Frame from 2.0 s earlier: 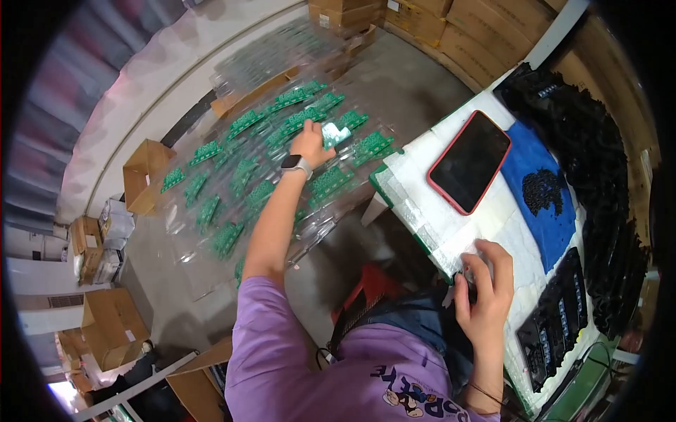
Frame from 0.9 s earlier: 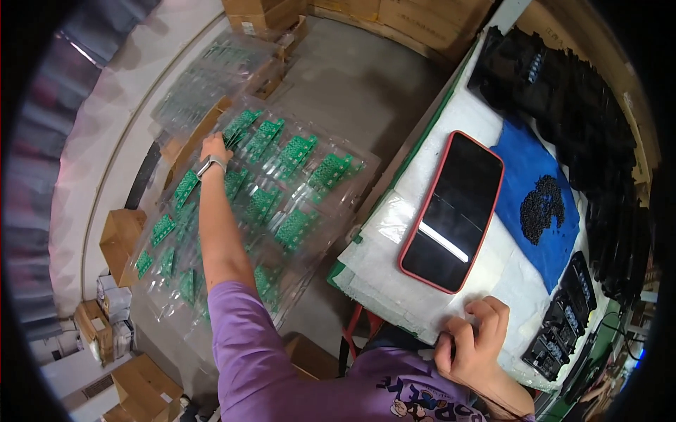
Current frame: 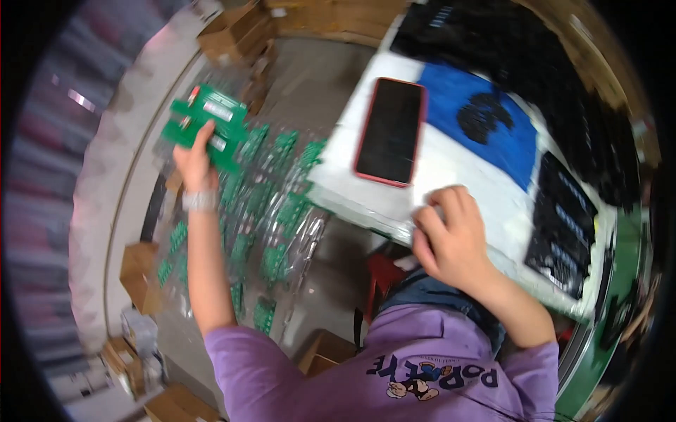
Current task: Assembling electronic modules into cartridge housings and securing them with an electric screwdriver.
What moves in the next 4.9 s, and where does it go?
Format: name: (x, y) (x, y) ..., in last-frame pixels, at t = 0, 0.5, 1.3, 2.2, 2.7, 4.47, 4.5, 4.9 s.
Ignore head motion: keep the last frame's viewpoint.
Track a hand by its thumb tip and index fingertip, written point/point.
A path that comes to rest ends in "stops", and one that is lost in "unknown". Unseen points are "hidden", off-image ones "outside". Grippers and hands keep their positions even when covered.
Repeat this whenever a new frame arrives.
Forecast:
green circuit board: (219, 112) (529, 288) (575, 193) stops
green circuit board: (211, 135) (498, 275) (538, 180) (539, 179) (524, 174) (566, 232) (565, 230) (559, 223)
green circuit board: (201, 138) (498, 268) (538, 173) (543, 169) (526, 166) (546, 195) stops
left hand: (209, 122)/(199, 115) (527, 287)/(528, 256) (558, 195)/(552, 187) (564, 178)/(546, 165) (543, 189)/(538, 175) (569, 159)/(556, 188) (568, 159)/(555, 188) (567, 165)/(551, 191)
right hand: (425, 234)/(424, 218) (542, 304)/(538, 301) (571, 211)/(575, 198) (574, 212)/(574, 201) (574, 214)/(575, 203) (575, 248)/(579, 239) (574, 246)/(578, 237) (566, 245)/(573, 233)

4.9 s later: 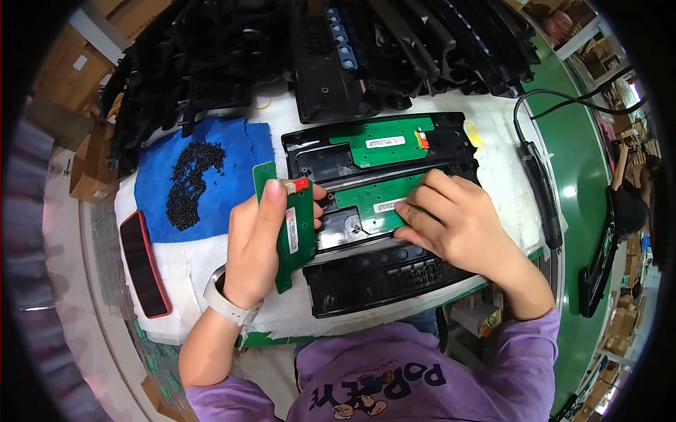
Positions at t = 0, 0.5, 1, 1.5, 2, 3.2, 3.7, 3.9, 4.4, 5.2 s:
green circuit board: (387, 205) (387, 205) (396, 216) stops
green circuit board: (292, 228) (289, 227) (327, 307) (420, 267) (410, 263) (413, 275) stops
left hand: (270, 175)/(317, 196) (266, 172)/(313, 191) (334, 236)/(361, 259) (354, 242)/(348, 227) (362, 248)/(361, 234) (221, 165)/(209, 146) (195, 145)/(196, 142) (166, 140)/(180, 124) (197, 146)/(209, 150) (333, 162)/(351, 191)
right hand: (413, 228)/(415, 208) (416, 228)/(413, 210) (383, 329)/(375, 318) (439, 280)/(441, 286) (422, 279)/(432, 281) (413, 200)/(403, 162) (510, 184)/(519, 154) (531, 183)/(541, 164) (534, 206)/(538, 195) unknown

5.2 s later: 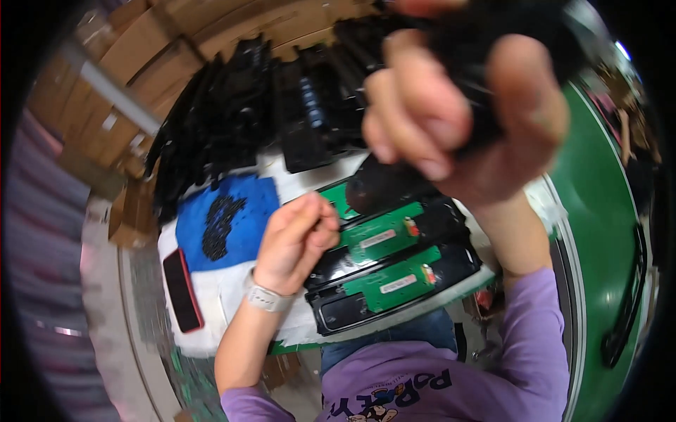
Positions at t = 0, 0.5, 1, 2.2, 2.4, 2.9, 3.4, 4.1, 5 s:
black electric screwdriver: (465, 90) (377, 113) (389, 124) (325, 130) (329, 131) (370, 116) (369, 119) (351, 99) (377, 104)
handful of small black screws: hidden (330, 219) (330, 224) hidden hidden (292, 223) (299, 229) hidden hidden
left hand: (310, 195)/(326, 213) (319, 211)/(329, 218) (320, 217)/(326, 225) (301, 197)/(307, 189) (299, 196)/(307, 190) (316, 216)/(324, 205) (328, 226)/(331, 216) (284, 200)/(296, 194) (304, 203)/(314, 205)
right hand: (473, 72)/(340, 35) (515, 60)/(376, 41) (520, 61)/(385, 39) (302, 159)/(314, 148) (297, 168)/(309, 161) (429, 46)/(365, 54) (414, 45)/(370, 63) (330, 100)/(338, 112) (407, 51)/(359, 60)

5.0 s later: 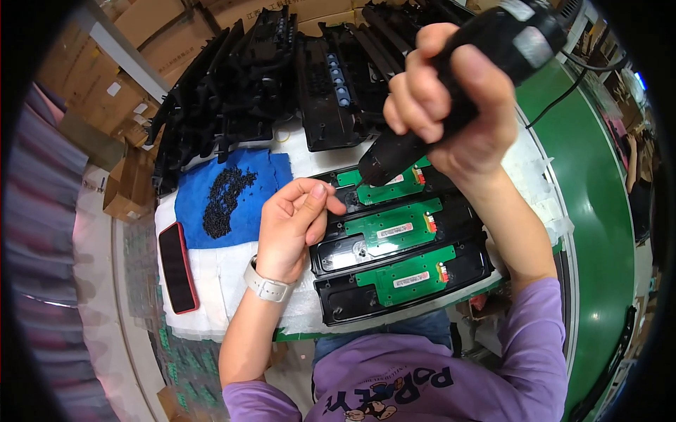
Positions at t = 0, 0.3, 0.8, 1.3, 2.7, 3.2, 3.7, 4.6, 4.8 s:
black electric screwdriver: (459, 93) (458, 98) (450, 100) (457, 104) (408, 72) (371, 74) (449, 80) (455, 104) (444, 97)
handful of small black screws: hidden (313, 208) (314, 212) (311, 212) (297, 208) (303, 211) (307, 213) (316, 217) hidden
left hand: (321, 187)/(330, 190) (335, 198)/(340, 199) (344, 209)/(343, 206) (336, 200)/(340, 199) (289, 183)/(299, 170) (303, 184)/(318, 185) (319, 189)/(326, 184) (343, 210)/(348, 207) (312, 186)/(324, 189)
right hand: (471, 46)/(416, 44) (502, 48)/(441, 39) (480, 47)/(427, 42) (496, 49)/(440, 49) (362, 85)/(361, 81) (330, 88)/(342, 96) (425, 57)/(389, 55) (473, 40)/(435, 56) (440, 34)/(411, 47)

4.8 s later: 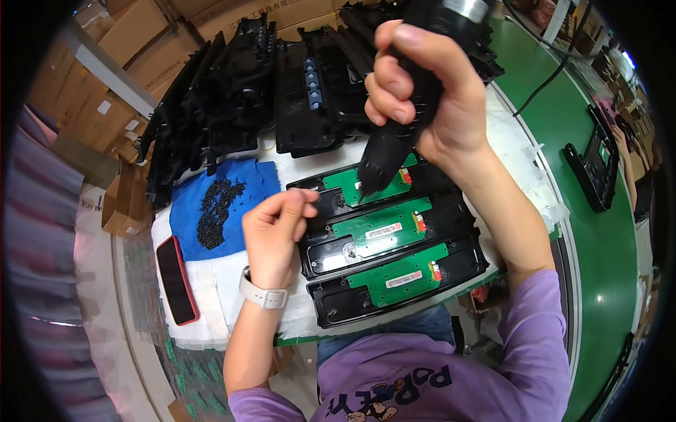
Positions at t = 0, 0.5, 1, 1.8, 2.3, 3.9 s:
black electric screwdriver: (417, 93) (410, 74) (392, 71) (429, 104) (421, 78) (418, 85)
left hand: (298, 192)/(311, 194) (303, 195)/(309, 187) (305, 194)/(314, 188) (335, 222)/(336, 210) (294, 192)/(308, 184) (317, 203)/(324, 194)
right hand: (407, 30)/(380, 46) (375, 64)/(375, 73) (351, 75)/(365, 87) (445, 42)/(387, 46) (384, 74)/(383, 82) (379, 83)/(370, 86)

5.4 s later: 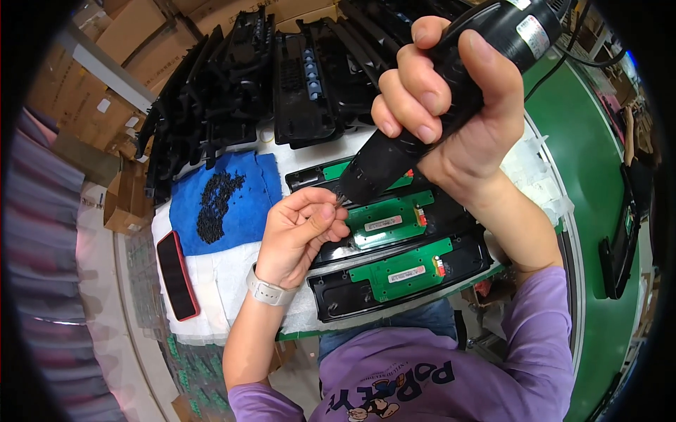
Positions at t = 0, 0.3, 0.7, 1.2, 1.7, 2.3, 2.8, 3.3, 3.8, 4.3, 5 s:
black electric screwdriver: (449, 97) (423, 84) (401, 87) (401, 87) (424, 116) (471, 92) (450, 100) (468, 87) (437, 86) (435, 86) (487, 104)
handful of small black screws: hidden hidden hidden hidden (326, 218) (309, 218) (320, 224) hidden hidden hidden hidden
left hand: (330, 208)/(335, 196) (290, 186)/(305, 175) (289, 180)/(311, 182) (304, 192)/(313, 189) (309, 184)/(340, 180) (336, 204)/(346, 200) (356, 225)/(360, 218) (305, 190)/(312, 187) (300, 182)/(304, 174) (280, 180)/(288, 170) (333, 222)/(333, 202)
right hand: (487, 35)/(420, 30) (393, 67)/(382, 82) (358, 97)/(365, 105) (349, 116)/(360, 117) (439, 98)/(368, 89) (536, 48)/(458, 30) (467, 44)/(399, 51) (448, 68)/(425, 68) (396, 84)/(402, 92) (396, 103)/(401, 95) (477, 76)/(447, 79)

